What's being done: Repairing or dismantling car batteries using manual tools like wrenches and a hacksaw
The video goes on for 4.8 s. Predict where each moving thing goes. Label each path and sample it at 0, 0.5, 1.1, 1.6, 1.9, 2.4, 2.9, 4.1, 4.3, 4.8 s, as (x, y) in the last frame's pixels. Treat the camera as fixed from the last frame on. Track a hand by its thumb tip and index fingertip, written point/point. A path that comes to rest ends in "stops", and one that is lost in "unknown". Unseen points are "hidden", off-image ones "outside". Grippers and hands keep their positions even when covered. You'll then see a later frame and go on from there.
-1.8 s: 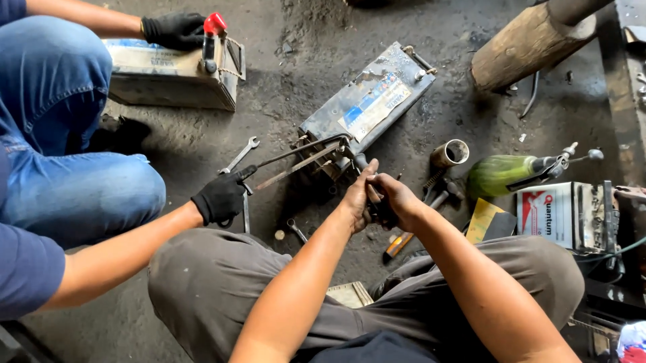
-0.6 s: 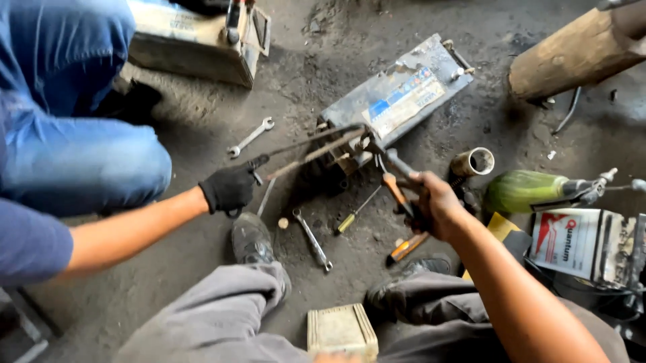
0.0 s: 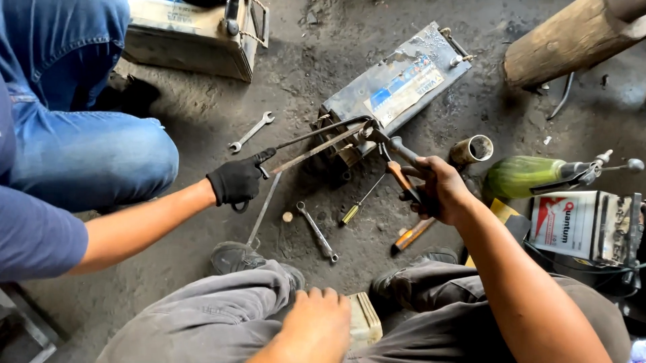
orange-handled slip-joint pliers: (402, 165) (396, 160) (394, 163) (392, 161) (392, 161) (391, 160) (390, 162) (486, 138) (485, 140) (443, 177)
left hand: (342, 325)/(339, 308) (366, 324)/(361, 303) (367, 312)/(365, 291) (367, 317)/(365, 290) (366, 316)/(364, 288) (368, 317)/(365, 288) (364, 306)/(360, 288) (351, 280)/(344, 263) (352, 283)/(340, 261) (351, 274)/(338, 253)
right hand: (421, 161)/(400, 168) (420, 160)/(397, 169) (417, 169)/(389, 173) (418, 166)/(398, 173) (417, 162)/(404, 178) (414, 162)/(401, 181) (415, 169)/(410, 179) (482, 199)/(483, 184) (477, 193)/(477, 182) (446, 205)/(446, 198)

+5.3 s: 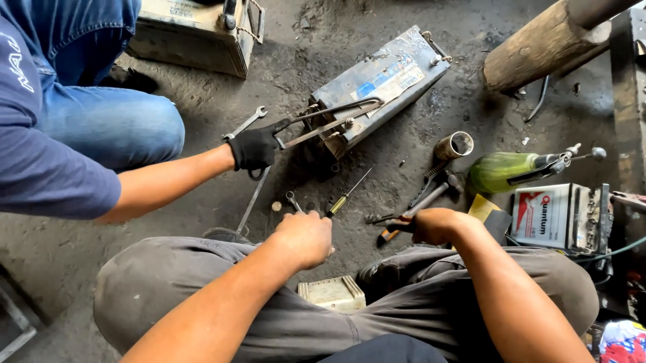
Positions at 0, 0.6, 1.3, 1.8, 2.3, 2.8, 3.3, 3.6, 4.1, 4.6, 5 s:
orange-handled slip-joint pliers: (402, 223) (395, 198) (388, 156) (378, 145) (378, 138) (373, 134) (371, 128) (363, 106) (376, 109) (382, 128) (396, 178)
left hand: (331, 248)/(320, 229) (334, 247)/(323, 230) (385, 163)/(360, 173) (396, 138)/(386, 156) (397, 122)/(399, 147) (397, 113)/(386, 145) (387, 106)/(376, 138) (360, 77)/(383, 107) (393, 82)/(391, 121) (407, 112)/(396, 143) (418, 175)/(399, 190)
right hand: (417, 237)/(421, 232) (396, 217)/(407, 217) (404, 161)/(398, 168) (397, 149)/(391, 153) (392, 143)/(389, 146) (399, 143)/(390, 145) (390, 128)/(384, 134) (375, 96)/(390, 103) (388, 107)/(401, 112) (396, 136)/(397, 141) (407, 204)/(406, 198)

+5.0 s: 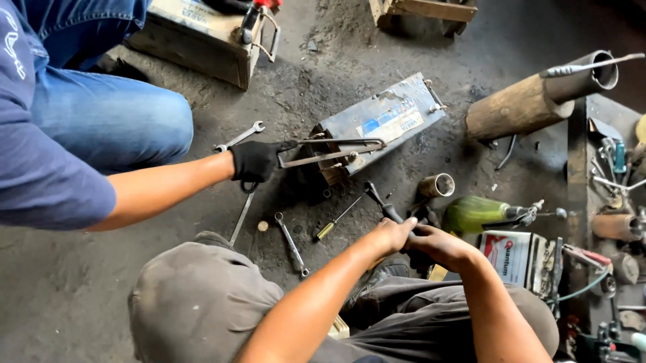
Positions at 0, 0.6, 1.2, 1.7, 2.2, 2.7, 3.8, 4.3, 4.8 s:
orange-handled slip-joint pliers: (394, 215) (371, 295) (364, 281) (355, 294) (360, 282) (360, 285) (367, 286) stops
left hand: (418, 218)/(393, 226) (342, 295)/(322, 285) (349, 344)/(335, 326) (344, 330)/(337, 327) (348, 313)/(340, 310) (348, 312)/(340, 308) (358, 326)/(344, 301) stops
right hand: (402, 242)/(400, 234) (380, 310)/(375, 297) (365, 312)/(348, 287) (364, 326)/(365, 319) (376, 316)/(374, 311) stops

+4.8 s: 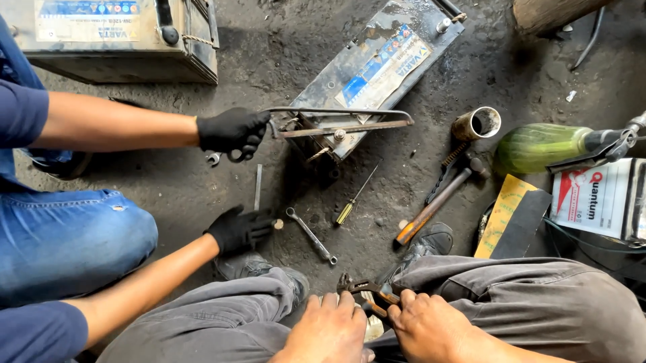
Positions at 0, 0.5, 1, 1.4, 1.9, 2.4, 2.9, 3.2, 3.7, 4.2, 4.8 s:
orange-handled slip-joint pliers: (376, 297) (376, 298) (376, 299) (375, 285) (360, 231) (367, 242) stops
metal-frame hacksaw: (337, 120) (337, 120) (337, 120) (337, 120) (332, 115) (325, 130) (328, 152) (361, 168) (453, 88) (444, 12) (488, 66)
dark grey Varta battery with peeling label: (376, 75) (376, 75) (376, 75) (376, 75) (376, 75) (376, 75) (376, 75) (380, 73) (385, 80) (366, 90) (404, 69)
left hand: (367, 351)/(351, 323) (366, 351)/(352, 324) (366, 354)/(351, 323) (351, 301)/(333, 283) (253, 139)/(243, 138) (313, 199)/(311, 200) (300, 205)/(296, 204) (286, 93)/(273, 87) (310, 126)/(302, 124) (426, 171)/(408, 158) (398, 78)/(387, 64)
right hand: (399, 327)/(400, 318) (400, 328)/(401, 319) (400, 329)/(401, 320) (394, 306)/(391, 296) (379, 250)/(373, 238) (308, 217)/(322, 196) (336, 217)/(351, 211) (354, 222)/(372, 227) (408, 130)/(410, 133) (457, 79)/(463, 90) (468, 137)/(463, 142)

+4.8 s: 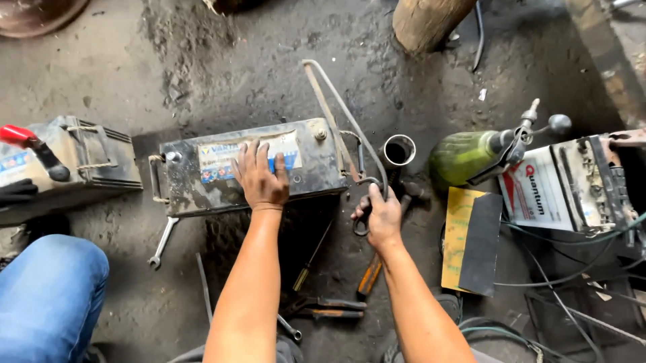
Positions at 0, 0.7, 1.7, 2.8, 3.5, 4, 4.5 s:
metal-frame hacksaw: (343, 131) (346, 164) (345, 168) (329, 137) (325, 127) (341, 162) (363, 170)
dark grey Varta battery with peeling label: (252, 166) (253, 165) (253, 166) (251, 169) (234, 167) (240, 165) (242, 168)
left hand: (280, 158)/(266, 148) (278, 156)/(268, 150) (275, 156)/(266, 150) (283, 151)/(272, 144) (281, 147)/(264, 137) (278, 140)/(258, 131) (277, 130)/(270, 130)
right hand: (372, 187)/(370, 193) (367, 224)/(363, 231) (365, 234)/(361, 240) (354, 195)/(352, 206) (349, 183)/(346, 196) (371, 221)/(362, 234) (410, 212)/(403, 230)

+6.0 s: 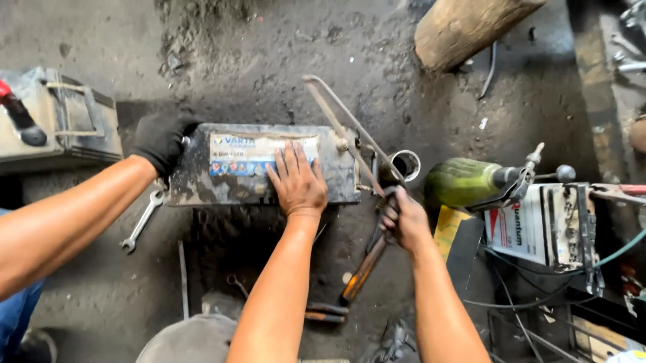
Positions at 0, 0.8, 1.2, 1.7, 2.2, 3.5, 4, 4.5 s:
metal-frame hacksaw: (353, 137) (371, 164) (365, 142) (372, 169) (372, 163) (340, 120) (365, 122) (347, 120)
dark grey Varta battery with peeling label: (264, 163) (266, 165) (267, 157) (265, 166) (267, 161) (266, 167) (283, 165) (284, 168)
left hand: (319, 152)/(300, 139) (321, 152)/(302, 139) (322, 154)/(305, 140) (320, 156)/(304, 142) (321, 156)/(305, 143) (317, 159)/(300, 146) (320, 164)/(302, 144) (327, 174)/(310, 157)
right hand: (399, 180)/(398, 202) (410, 197)/(408, 220) (406, 188)/(405, 209) (408, 201)/(408, 223) (407, 206)/(406, 228) (384, 164)/(383, 180) (397, 164)/(394, 186) (321, 158)/(300, 135)

